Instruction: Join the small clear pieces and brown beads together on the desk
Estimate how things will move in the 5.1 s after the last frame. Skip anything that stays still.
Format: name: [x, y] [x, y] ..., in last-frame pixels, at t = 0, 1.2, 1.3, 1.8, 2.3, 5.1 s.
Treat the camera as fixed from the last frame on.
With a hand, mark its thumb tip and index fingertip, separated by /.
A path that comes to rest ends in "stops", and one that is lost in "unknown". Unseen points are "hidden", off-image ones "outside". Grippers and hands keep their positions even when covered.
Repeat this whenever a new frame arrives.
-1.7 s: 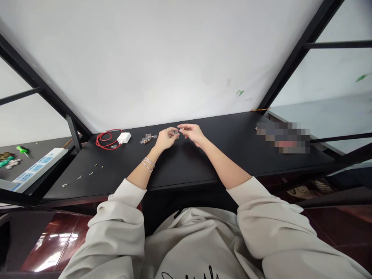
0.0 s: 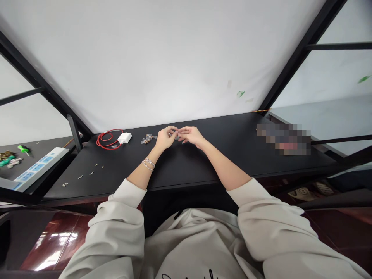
left hand: [178, 132]/[178, 131] [177, 136]/[177, 136] [175, 135]/[176, 135] [156, 136]/[156, 134] [153, 138]/[152, 137] [156, 137]/[157, 134]
right hand: [176, 136]/[178, 133] [176, 136]/[178, 135] [178, 136]/[180, 136] [181, 136]/[181, 135] [184, 133]/[180, 134] unknown

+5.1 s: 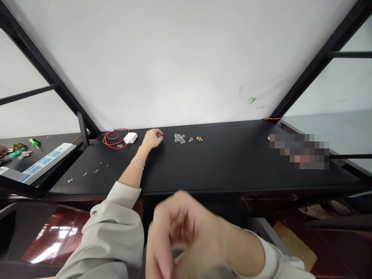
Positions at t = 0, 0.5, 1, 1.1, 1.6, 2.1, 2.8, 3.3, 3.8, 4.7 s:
small clear plastic piece: [162, 137] [163, 136] [163, 136] [163, 136] [164, 135] [170, 138] [176, 137] stops
small clear plastic piece: [191, 139] [189, 138] [185, 137] [185, 137] [184, 136] [185, 135] [179, 137] [179, 138] [179, 138] hidden
left hand: [161, 138]/[163, 136] [161, 139]/[165, 136] [162, 138]/[165, 136] [162, 138]/[165, 136] [163, 139]/[165, 136] [172, 136]/[170, 136] [178, 139]/[176, 137] [177, 137]/[178, 136] [179, 141]/[177, 137] [179, 141]/[177, 139]

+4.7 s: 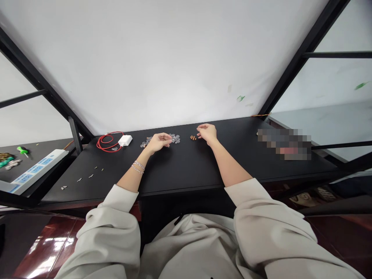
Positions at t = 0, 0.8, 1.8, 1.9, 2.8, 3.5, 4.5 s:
small brown bead: hidden [197, 136] [196, 134] [196, 133] [180, 137] [176, 141] hidden
right hand: [197, 129]/[198, 128] [197, 135]/[197, 133] [198, 138]/[195, 134] [196, 134]/[194, 132] [178, 138]/[180, 138] [174, 142]/[178, 141] [176, 137]/[178, 137]

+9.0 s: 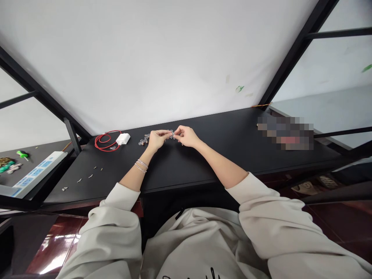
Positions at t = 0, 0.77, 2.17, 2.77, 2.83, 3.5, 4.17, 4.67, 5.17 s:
small clear plastic piece: [173, 134] [173, 134] [172, 135] [173, 135] [173, 135] [172, 135] [169, 133] [171, 132] [165, 130]
left hand: [174, 134]/[171, 133] [174, 132]/[172, 133] [172, 134]/[171, 134] [173, 135]/[172, 135] [172, 135]/[172, 136] [172, 134]/[171, 135] [170, 133]/[169, 132] [171, 133]/[171, 132] [165, 131]/[165, 130]

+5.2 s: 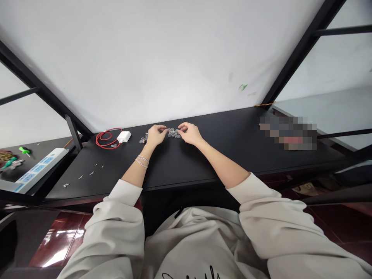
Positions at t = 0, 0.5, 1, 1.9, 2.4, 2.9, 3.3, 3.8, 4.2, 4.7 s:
small clear plastic piece: hidden [157, 135] [158, 135] [159, 136] [160, 135] [163, 134] [168, 134] [173, 135] stops
left hand: [166, 130]/[166, 129] [156, 136]/[156, 135] [155, 137]/[156, 136] [154, 138]/[158, 136] [157, 137]/[158, 137] [161, 136]/[160, 136] [170, 136]/[166, 135] [175, 140]/[172, 136] stops

